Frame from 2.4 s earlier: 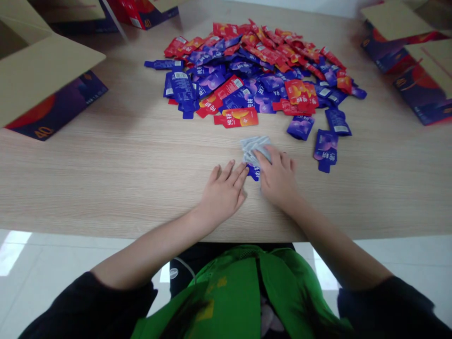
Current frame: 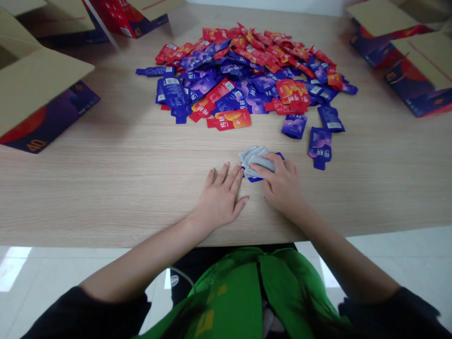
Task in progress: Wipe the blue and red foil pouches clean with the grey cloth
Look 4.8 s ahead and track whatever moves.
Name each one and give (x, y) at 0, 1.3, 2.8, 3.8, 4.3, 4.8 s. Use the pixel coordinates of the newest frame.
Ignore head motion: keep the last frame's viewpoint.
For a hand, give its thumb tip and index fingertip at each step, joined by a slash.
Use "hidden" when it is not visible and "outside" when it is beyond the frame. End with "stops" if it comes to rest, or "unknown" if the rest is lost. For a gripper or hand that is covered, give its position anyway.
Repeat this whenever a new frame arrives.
grey cloth: (256, 162) (291, 152) (295, 158) (265, 159) (296, 163) (299, 164)
blue foil pouch: (261, 171) (264, 168) (266, 167) (259, 174) (262, 165) (268, 157)
left hand: (248, 197)/(243, 172) (248, 198)/(246, 172) (247, 195)/(245, 171) (247, 195)/(244, 172) (252, 183)/(243, 168) (252, 167)/(252, 163)
right hand: (267, 177)/(251, 165) (298, 161)/(280, 155) (302, 168)/(288, 157) (276, 176)/(259, 163) (301, 174)/(286, 162) (304, 170)/(296, 152)

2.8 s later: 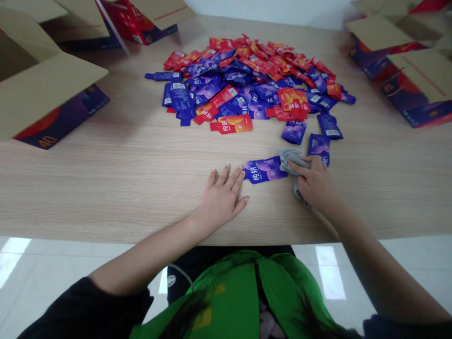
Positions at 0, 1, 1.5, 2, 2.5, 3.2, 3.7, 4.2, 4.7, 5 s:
grey cloth: (294, 163) (264, 162) (294, 167) (297, 168) (282, 172) (263, 167) (263, 163) (297, 166) (282, 174) (290, 165)
blue foil pouch: (265, 170) (258, 177) (261, 168) (267, 161) (262, 178) (259, 180) (257, 180) (267, 174) (261, 175) (267, 175)
left hand: (246, 197)/(245, 174) (246, 197)/(244, 174) (251, 186)/(243, 171) (251, 170)/(252, 166) (242, 183)/(246, 177) (246, 196)/(243, 176) stops
right hand: (300, 173)/(287, 162) (275, 180)/(259, 167) (299, 178)/(285, 166) (302, 175)/(295, 157) (291, 182)/(276, 169) (272, 186)/(258, 170) (273, 182)/(259, 166) (303, 179)/(288, 167) (294, 185)/(276, 182) (298, 175)/(281, 166)

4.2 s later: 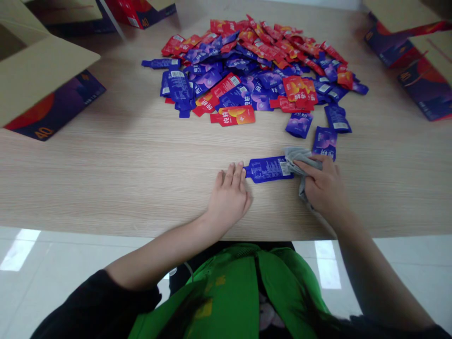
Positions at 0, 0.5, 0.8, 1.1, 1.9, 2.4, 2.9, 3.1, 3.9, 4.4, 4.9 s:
grey cloth: (301, 161) (285, 170) (294, 160) (254, 162) (293, 162) (274, 167) (265, 162) (261, 169) (268, 173) (265, 171) (303, 178)
blue foil pouch: (269, 169) (263, 170) (269, 170) (256, 182) (269, 176) (261, 178) (260, 180) (259, 182) (254, 181) (260, 182) (270, 176)
right hand: (307, 175)/(292, 162) (297, 181)/(278, 177) (302, 171)/(284, 161) (264, 178)/(249, 166) (302, 176)/(287, 162) (283, 185)/(267, 171) (280, 178)/(262, 167) (274, 185)/(256, 178) (281, 184)/(262, 181) (282, 181)/(262, 174) (314, 186)/(295, 179)

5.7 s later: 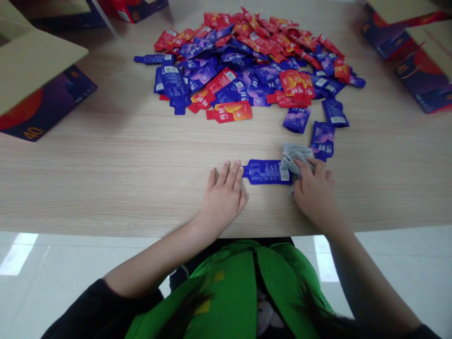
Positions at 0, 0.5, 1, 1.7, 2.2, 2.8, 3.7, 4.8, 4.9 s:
grey cloth: (296, 159) (260, 158) (247, 162) (278, 158) (277, 106) (272, 158) (251, 150) (294, 149) (296, 149)
blue foil pouch: (268, 172) (261, 175) (279, 168) (253, 168) (245, 107) (249, 105) (250, 110) stops
blue foil pouch: (297, 120) (297, 120) (297, 120) (297, 120) (297, 120) (273, 143) (253, 169) (266, 165) (265, 166)
left hand: (242, 190)/(241, 169) (242, 191)/(241, 171) (244, 190)/(240, 174) (254, 195)/(259, 171) (253, 127)/(253, 111) (252, 127)/(263, 121) (245, 183)/(246, 168) (247, 187)/(247, 167) (248, 188)/(246, 167)
right hand: (298, 177)/(294, 160) (267, 181)/(256, 163) (266, 179)/(251, 164) (286, 176)/(275, 160) (286, 114)/(281, 98) (280, 159)/(261, 147) (260, 170)/(249, 153) (298, 165)/(292, 150) (302, 160)/(294, 146)

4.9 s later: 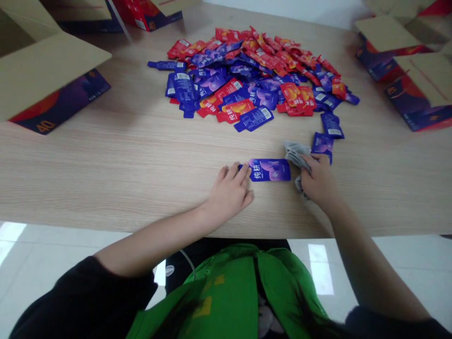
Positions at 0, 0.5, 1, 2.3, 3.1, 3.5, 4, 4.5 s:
grey cloth: (297, 156) (263, 154) (260, 146) (290, 151) (290, 152) (246, 160) (273, 142) (287, 152)
blue foil pouch: (268, 170) (260, 173) (258, 170) (268, 165) (270, 165) (276, 162) (266, 164) (270, 163)
right hand: (303, 167)/(295, 154) (269, 175)/(262, 157) (270, 166)/(261, 148) (299, 164)/(287, 150) (296, 164)/(288, 150) (260, 178)/(246, 163) (280, 159)/(269, 143) (294, 165)/(286, 151)

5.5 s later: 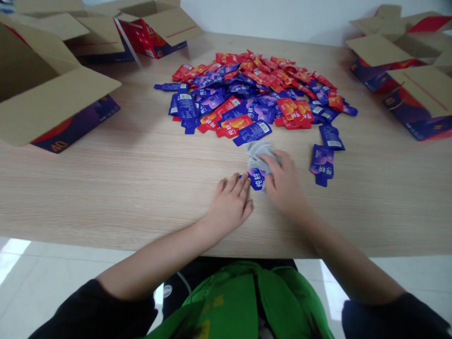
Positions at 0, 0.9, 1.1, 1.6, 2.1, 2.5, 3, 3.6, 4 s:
grey cloth: (261, 157) (250, 168) (285, 163) (276, 156) (274, 169) (265, 165) (243, 160) (259, 150) (270, 160)
blue foil pouch: (258, 179) (275, 174) (268, 176) (260, 170) (261, 178) (255, 179) (245, 180) (251, 175) (256, 176)
left hand: (250, 201)/(249, 181) (250, 201)/(248, 184) (250, 199)/(251, 180) (252, 180)/(245, 161) (246, 180)/(251, 179) (243, 197)/(243, 174) (247, 199)/(240, 177) stops
right hand: (270, 173)/(260, 158) (261, 184)/(250, 170) (289, 178)/(283, 162) (283, 167)/(274, 154) (282, 175)/(270, 162) (277, 176)/(265, 162) (248, 177)/(241, 161) (267, 167)/(259, 148) (277, 176)/(272, 160)

